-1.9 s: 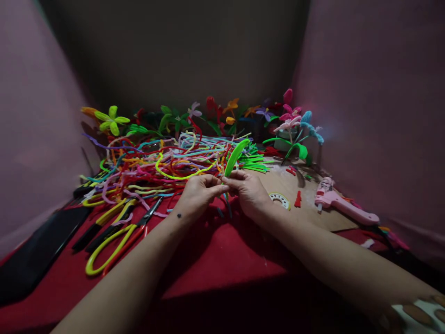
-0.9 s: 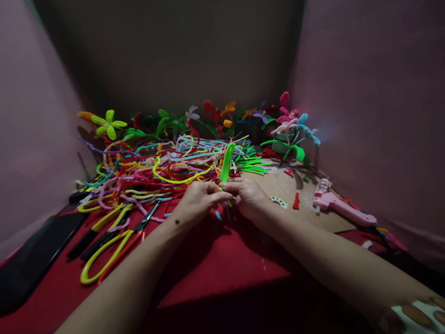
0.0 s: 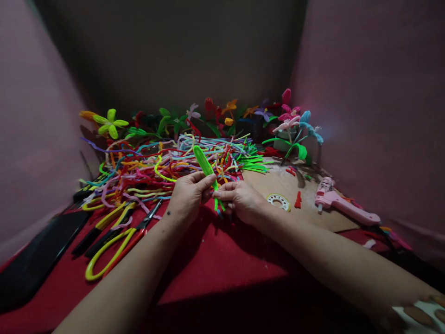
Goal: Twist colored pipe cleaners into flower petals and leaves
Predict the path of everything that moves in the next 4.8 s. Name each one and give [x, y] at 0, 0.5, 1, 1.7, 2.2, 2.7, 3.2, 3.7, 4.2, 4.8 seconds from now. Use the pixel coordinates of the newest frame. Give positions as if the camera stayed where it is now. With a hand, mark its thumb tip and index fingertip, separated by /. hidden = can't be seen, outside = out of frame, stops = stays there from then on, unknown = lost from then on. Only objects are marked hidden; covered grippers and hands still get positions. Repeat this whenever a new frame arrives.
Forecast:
green pipe cleaner leaf: [207, 169] [228, 157] [235, 161] [242, 148] [234, 166] [241, 166] [206, 174] [212, 181] stops
left hand: [219, 176]/[213, 180] [227, 186]/[225, 195] [231, 191]/[226, 201] [223, 190]/[222, 191] [215, 179]/[211, 188] [215, 181]/[212, 188] [220, 179]/[218, 187] [200, 168]/[199, 172] [210, 173]/[207, 178] [212, 173]/[209, 179]
right hand: [211, 193]/[221, 198] [219, 183]/[224, 184] [222, 183]/[231, 190] [232, 170]/[236, 174] [252, 176]/[251, 179] [261, 175]/[259, 177] [224, 190]/[230, 198] [225, 195]/[230, 200] [222, 194]/[229, 200] [218, 199]/[229, 203]

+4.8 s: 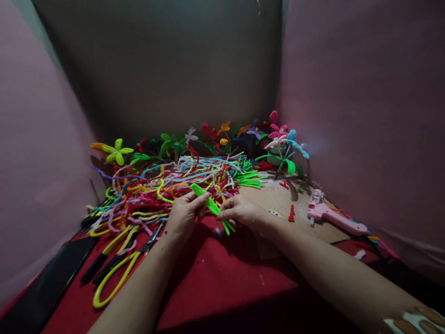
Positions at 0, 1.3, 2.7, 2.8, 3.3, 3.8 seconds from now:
green pipe cleaner leaf: [208, 201] [211, 187] [226, 198] [226, 197] [229, 195] [234, 187]
left hand: [209, 194]/[208, 200] [223, 202]/[221, 205] [232, 208]/[226, 219] [231, 207]/[228, 217] [229, 204]/[230, 212] [231, 206]/[230, 216]
right hand: [216, 219]/[226, 222] [221, 207]/[225, 210] [232, 182]/[232, 188] [231, 183]/[232, 187] [234, 180]/[235, 183] [225, 190]/[226, 196]

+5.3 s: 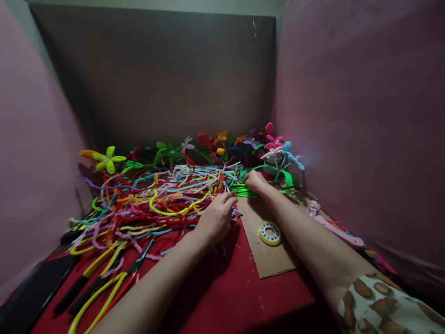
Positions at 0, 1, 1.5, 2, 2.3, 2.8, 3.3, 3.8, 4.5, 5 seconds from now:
tangle of multicolored pipe cleaners: [159, 202] [159, 202] [159, 202] [154, 194] [157, 186] [158, 197] [152, 195] [149, 198] [148, 205] [148, 205]
left hand: [231, 208]/[239, 203] [217, 187]/[215, 179] [214, 188]/[215, 183] [203, 179]/[203, 174] [200, 168]/[197, 161] [211, 185]/[212, 183] [214, 168]/[211, 164] [210, 176]/[210, 166] [211, 176]/[214, 169] [210, 177]/[216, 171]
right hand: [245, 184]/[243, 182] [246, 179]/[242, 175] [244, 178]/[240, 177] [244, 184]/[240, 181] [245, 180]/[242, 178] [230, 190]/[224, 186] [242, 157]/[237, 154] [234, 166]/[233, 167] [232, 161]/[229, 161] [233, 157]/[232, 151]

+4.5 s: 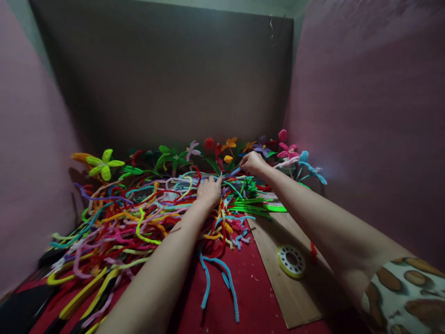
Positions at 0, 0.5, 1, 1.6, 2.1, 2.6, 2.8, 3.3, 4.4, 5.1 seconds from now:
purple pipe cleaner: [233, 173] [234, 171] [248, 147] [239, 193] [219, 221] [250, 193] [253, 185] [231, 223] [212, 219] [200, 217]
purple pipe cleaner: hidden hidden [247, 159] hidden hidden [215, 239] [218, 246] [243, 272] hidden hidden
left hand: [219, 185]/[222, 177] [219, 187]/[225, 179] [218, 188]/[223, 180] [224, 199]/[224, 190] [211, 220]/[209, 216] [215, 236]/[210, 230] [207, 237]/[202, 232] [222, 230]/[220, 221] [232, 234]/[231, 242] [229, 237]/[223, 241]
right hand: [243, 170]/[241, 169] [245, 164]/[243, 159] [284, 125]/[280, 115] [269, 191]/[275, 186] [232, 220]/[231, 215] [256, 195]/[254, 194] [274, 183]/[272, 184] [243, 211]/[241, 214] [226, 259]/[226, 261] [223, 246]/[220, 252]

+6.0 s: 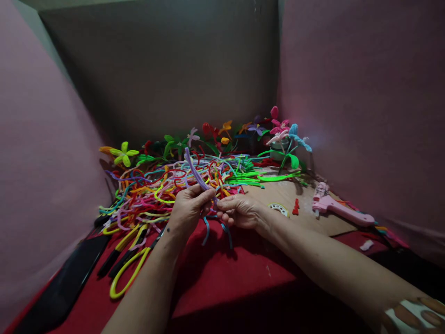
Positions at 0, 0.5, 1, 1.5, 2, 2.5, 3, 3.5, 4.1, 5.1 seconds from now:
purple pipe cleaner: [197, 175] [199, 174] [197, 175] [203, 176] [198, 173] [202, 177] [204, 182] [207, 190] [226, 172] [215, 183]
left hand: [215, 192]/[212, 197] [218, 193]/[216, 199] [215, 192]/[212, 200] [219, 195]/[217, 200] [217, 194]/[215, 198] [220, 194]/[215, 203] [216, 189]/[212, 196] [209, 184]/[206, 187] [228, 199]/[229, 202] [217, 191]/[216, 192]
right hand: [215, 206]/[216, 209] [214, 208]/[214, 210] [216, 204]/[215, 209] [214, 208]/[218, 211] [215, 206]/[216, 208] [213, 203]/[219, 209] [215, 203]/[216, 209] [213, 204]/[217, 208] [224, 187]/[223, 188] [218, 200]/[221, 204]

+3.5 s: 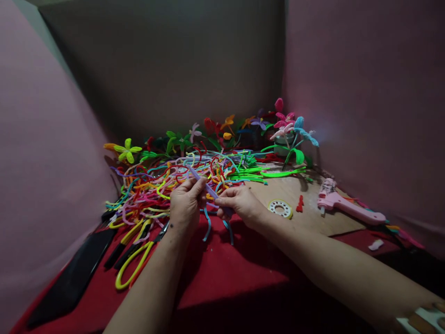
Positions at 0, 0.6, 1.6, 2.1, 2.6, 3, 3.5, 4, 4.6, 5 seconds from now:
purple pipe cleaner: [207, 186] [226, 168] [215, 179] [218, 176] [215, 177] [216, 183] [214, 186] [215, 188] [213, 180] [216, 178]
left hand: [208, 180]/[207, 183] [229, 195]/[229, 198] [217, 187]/[216, 188] [219, 192]/[217, 188] [215, 195]/[216, 194] [214, 206]/[214, 210] [215, 198]/[212, 202] [214, 196]/[215, 197] [216, 195]/[212, 200] [215, 191]/[216, 191]
right hand: [213, 200]/[217, 205] [224, 183]/[223, 184] [218, 197]/[221, 200] [220, 197]/[222, 201] [219, 200]/[221, 203] [220, 207]/[220, 213] [220, 199]/[220, 206] [217, 198]/[215, 203] [216, 198]/[217, 207] [219, 194]/[219, 202]

